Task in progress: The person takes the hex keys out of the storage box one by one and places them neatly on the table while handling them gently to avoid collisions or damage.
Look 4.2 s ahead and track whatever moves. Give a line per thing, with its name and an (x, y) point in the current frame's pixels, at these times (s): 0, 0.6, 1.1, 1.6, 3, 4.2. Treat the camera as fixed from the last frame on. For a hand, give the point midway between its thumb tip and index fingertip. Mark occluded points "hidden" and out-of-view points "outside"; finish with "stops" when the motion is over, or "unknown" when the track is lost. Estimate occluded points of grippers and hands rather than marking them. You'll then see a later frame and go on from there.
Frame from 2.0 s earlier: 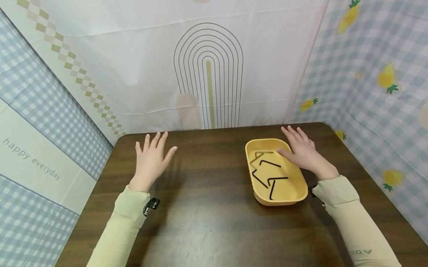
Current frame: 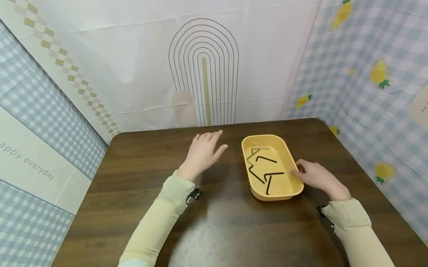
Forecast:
black hex key: (255, 175) (255, 175) (255, 175) (259, 179) (259, 180) (264, 174)
left hand: (226, 138) (257, 155) (259, 166) (259, 171) (256, 175) (264, 168)

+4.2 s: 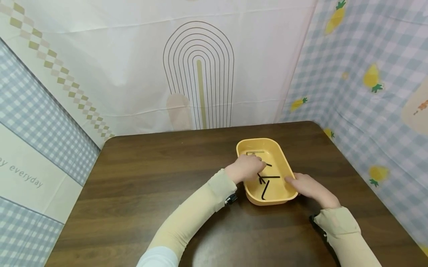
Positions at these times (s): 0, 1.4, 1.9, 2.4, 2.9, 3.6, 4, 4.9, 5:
black hex key: (261, 179) (254, 163) (225, 146) (204, 145) (185, 152) (165, 173) (165, 177) stops
left hand: (260, 171) (255, 156) (227, 138) (207, 137) (187, 145) (167, 165) (167, 170) stops

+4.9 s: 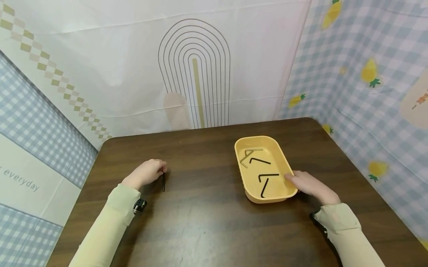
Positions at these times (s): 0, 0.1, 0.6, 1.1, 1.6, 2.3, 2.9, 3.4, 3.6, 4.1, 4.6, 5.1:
left hand: (165, 172) (165, 172) (165, 172) (165, 172) (165, 172) (165, 172) (185, 157) (223, 152) (234, 155) (251, 166) (258, 181) (263, 189)

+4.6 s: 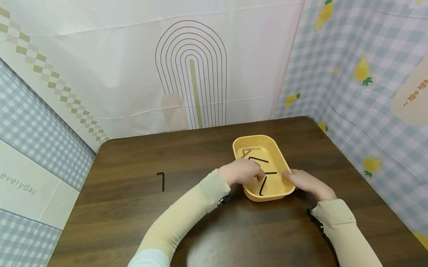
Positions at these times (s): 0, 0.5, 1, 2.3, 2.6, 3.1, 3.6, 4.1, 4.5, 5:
black hex key: (263, 186) (263, 190) (266, 192) (268, 185) (267, 187) (266, 188) (266, 184) (267, 180) (265, 181) (263, 164)
left hand: (256, 180) (261, 187) (266, 192) (265, 192) (265, 191) (269, 188) (269, 186) (268, 181) (269, 176) (265, 159)

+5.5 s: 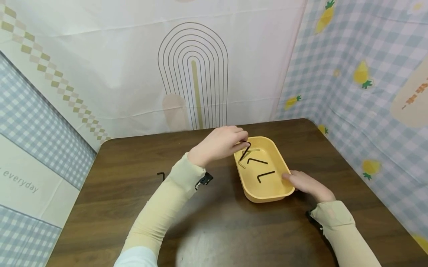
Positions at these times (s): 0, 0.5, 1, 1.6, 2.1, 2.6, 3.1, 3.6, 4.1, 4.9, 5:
black hex key: (245, 151) (219, 147) (189, 157) (182, 168) (183, 178) (181, 179) stops
left hand: (247, 145) (219, 142) (188, 152) (180, 164) (181, 173) (182, 174) (179, 171) stops

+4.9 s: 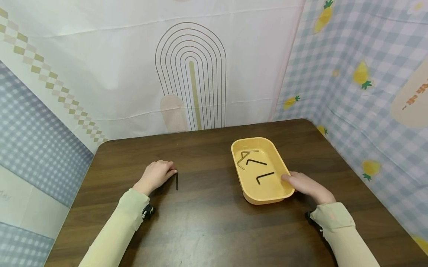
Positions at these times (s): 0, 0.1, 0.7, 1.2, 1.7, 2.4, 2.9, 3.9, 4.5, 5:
left hand: (176, 173) (176, 173) (175, 173) (176, 173) (176, 173) (192, 164) (218, 157) (251, 170) (261, 180) (263, 180)

